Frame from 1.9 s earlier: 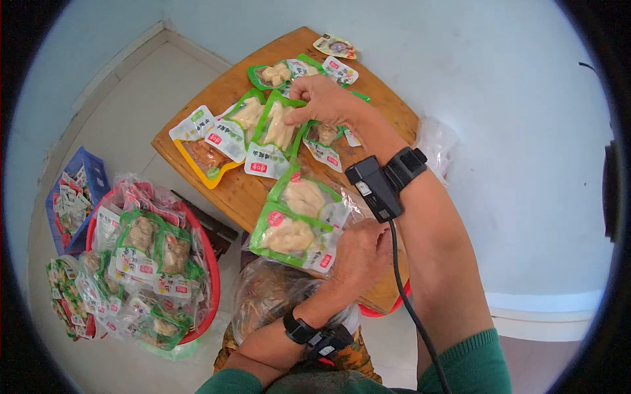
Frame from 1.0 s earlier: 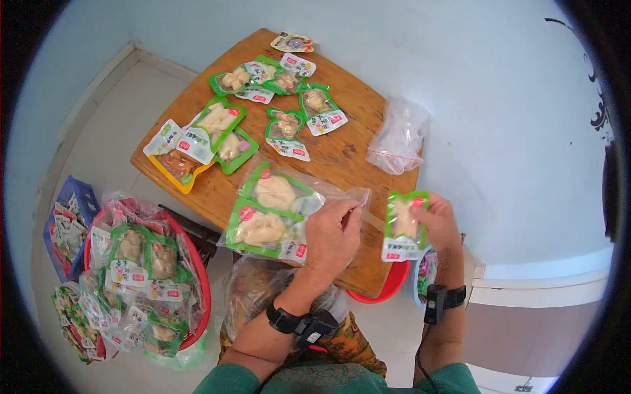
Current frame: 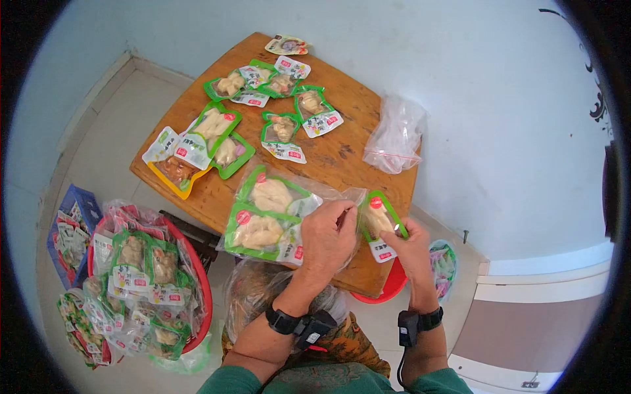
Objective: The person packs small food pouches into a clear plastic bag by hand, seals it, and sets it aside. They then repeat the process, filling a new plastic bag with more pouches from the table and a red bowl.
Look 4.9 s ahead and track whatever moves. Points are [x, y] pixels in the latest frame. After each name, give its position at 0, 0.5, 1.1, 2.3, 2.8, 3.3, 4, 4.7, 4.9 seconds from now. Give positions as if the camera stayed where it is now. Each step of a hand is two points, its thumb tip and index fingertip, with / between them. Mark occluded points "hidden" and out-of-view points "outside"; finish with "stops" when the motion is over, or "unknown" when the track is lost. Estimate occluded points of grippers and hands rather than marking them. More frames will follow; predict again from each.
green pouch of pale food strips: [382, 226] [392, 250] [318, 210] [279, 198] [273, 196] [280, 193] [280, 186] [293, 196] [295, 199]
clear zip bag with pale food pouches: [286, 216] [286, 218] [290, 217] [288, 215] [285, 213] [285, 210] [287, 206] [307, 218] [310, 219]
left hand: [352, 209]/[349, 203] [354, 213]/[354, 208] [365, 221]/[368, 214] [363, 219]/[364, 210] [360, 219]/[362, 213] [363, 221]/[364, 215] [361, 221]/[362, 211] [303, 274]/[322, 251] [318, 272]/[334, 246]
right hand: [381, 236]/[387, 234] [406, 253]/[409, 245] [351, 221]/[342, 202] [313, 187]/[308, 176] [311, 199]/[316, 187] [306, 204]/[317, 196] [308, 214]/[321, 204] [364, 196]/[362, 190] [370, 195]/[366, 186]

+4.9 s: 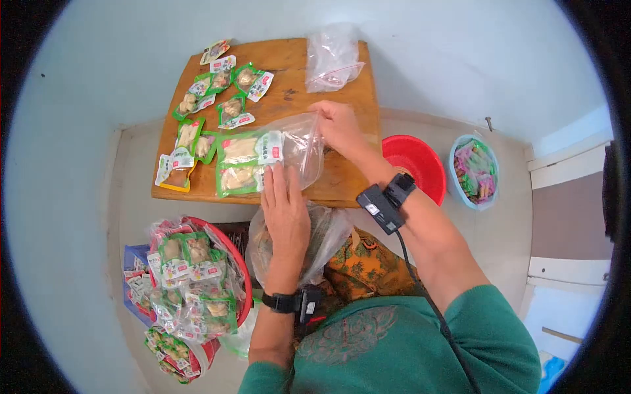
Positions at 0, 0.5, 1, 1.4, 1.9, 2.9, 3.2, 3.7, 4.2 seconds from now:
clear zip bag with pale food pouches: [268, 158] [290, 155] [407, 263] [417, 294] [421, 299] [422, 292] [428, 297] [414, 285] [411, 282]
left hand: [298, 198]/[291, 168] [271, 192]/[270, 184] [370, 240]/[372, 237] [393, 263]/[390, 250] [393, 265]/[389, 246] [400, 271]/[400, 256] [406, 274]/[408, 266] [374, 279]/[382, 265] [343, 287]/[355, 278]
right hand: [316, 116]/[311, 111] [340, 116]/[333, 115] [439, 206]/[443, 181] [424, 278]/[427, 267] [429, 284]/[437, 278] [426, 268]/[433, 261] [428, 280]/[435, 268] [450, 261]/[454, 252] [465, 243]/[458, 244]

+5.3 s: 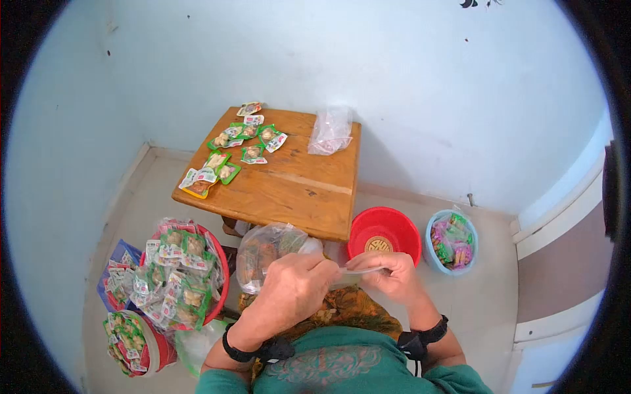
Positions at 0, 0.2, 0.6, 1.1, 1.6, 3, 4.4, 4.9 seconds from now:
clear zip bag with pale food pouches: [350, 275] [347, 275] [328, 290] [329, 289] [316, 298] [404, 220] [386, 198] hidden
left hand: [332, 276]/[329, 275] [334, 279]/[329, 277] [334, 274]/[325, 282] [336, 282]/[328, 292] [336, 280]/[332, 291] [366, 203]/[359, 206] [366, 204]/[358, 205] [335, 172]/[338, 170]
right hand: [358, 278]/[353, 267] [367, 272]/[356, 272] [364, 271]/[356, 284] [353, 282]/[365, 259] [344, 311]/[336, 293] [412, 239]/[412, 242] [400, 207]/[404, 202] [331, 148]/[337, 148]

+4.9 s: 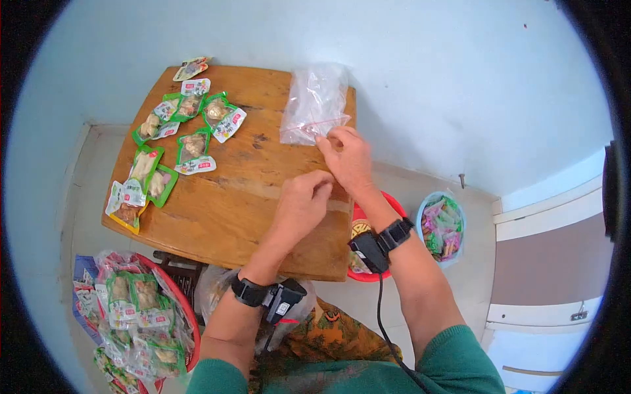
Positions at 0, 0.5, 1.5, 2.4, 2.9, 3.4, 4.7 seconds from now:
clear zip bag: [314, 110] [298, 123] [311, 182] [354, 237] [334, 336] [314, 353] [358, 375]
left hand: [331, 187]/[334, 181] [297, 164]/[296, 140] [275, 167]/[273, 158] [259, 154]/[301, 194] [291, 320]/[298, 321] [204, 343]/[214, 340] [347, 393]/[344, 382]
right hand: [321, 140]/[330, 137] [313, 141]/[317, 140] [352, 192]/[353, 182] [429, 223]/[433, 210] [412, 292]/[416, 286] [392, 313]/[392, 311] [404, 367]/[402, 363]

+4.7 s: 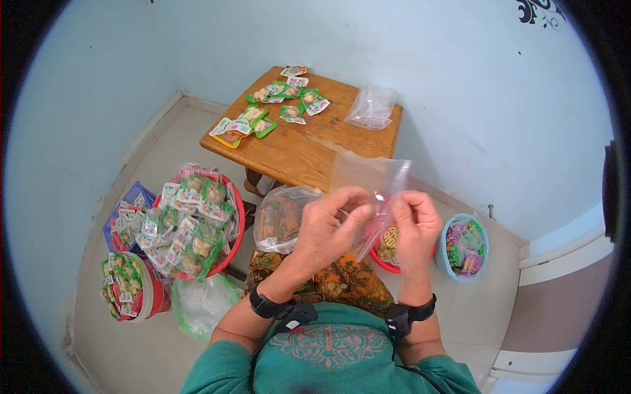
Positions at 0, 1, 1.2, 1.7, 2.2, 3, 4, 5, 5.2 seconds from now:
clear zip bag: [370, 189] [367, 193] [365, 196] [352, 185] [360, 192] [320, 174] [292, 149] [291, 144] [292, 142]
green pouch of beige food chunks: [314, 101] [314, 101] [314, 101] [314, 101] [314, 101] [314, 101] [314, 101] [319, 94] [332, 96]
left hand: [361, 205]/[361, 196] [357, 214]/[361, 202] [343, 209]/[349, 201] [330, 198]/[326, 193] [330, 206]/[327, 191] [318, 206]/[319, 194] [331, 142]/[329, 144] [323, 138]/[321, 141] [321, 136]/[320, 138]
right hand: [400, 199]/[399, 200] [359, 220]/[360, 206] [361, 216]/[366, 208] [375, 205]/[380, 200] [396, 198]/[397, 187] [364, 195]/[362, 183] [337, 140]/[332, 124] [324, 96]/[328, 94] [339, 98]/[342, 95]

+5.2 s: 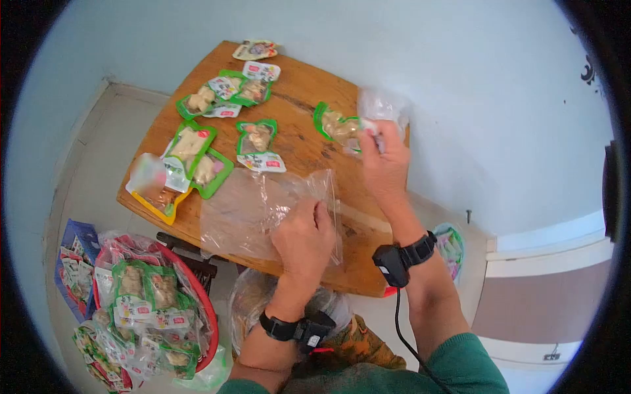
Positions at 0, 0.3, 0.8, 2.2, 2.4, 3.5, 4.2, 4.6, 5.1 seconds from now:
clear zip bag: [268, 215] [278, 215] [289, 212] [270, 215] [268, 217] [266, 218] [277, 215] [279, 216] [270, 216]
green pouch of beige food chunks: [345, 130] [382, 203] [353, 221] [259, 237] [253, 242] [255, 242] [255, 242] [256, 242] [250, 243]
green pouch of beige food chunks: [258, 145] [258, 145] [258, 145] [258, 145] [258, 145] [255, 138] [398, 188] [370, 222] [306, 195]
left hand: [321, 205]/[318, 208] [328, 206]/[326, 207] [344, 210]/[340, 208] [340, 213]/[337, 209] [336, 209]/[333, 206] [341, 237]/[333, 218] [339, 214]/[334, 211] [342, 213]/[339, 206] [340, 213]/[337, 206]
right hand: [356, 135]/[362, 127] [407, 198]/[410, 196] [364, 224]/[361, 212] [319, 236]/[316, 224] [318, 237]/[314, 224] [265, 160]/[270, 133] [420, 202]/[409, 191] [383, 227]/[372, 221] [342, 220]/[332, 211]

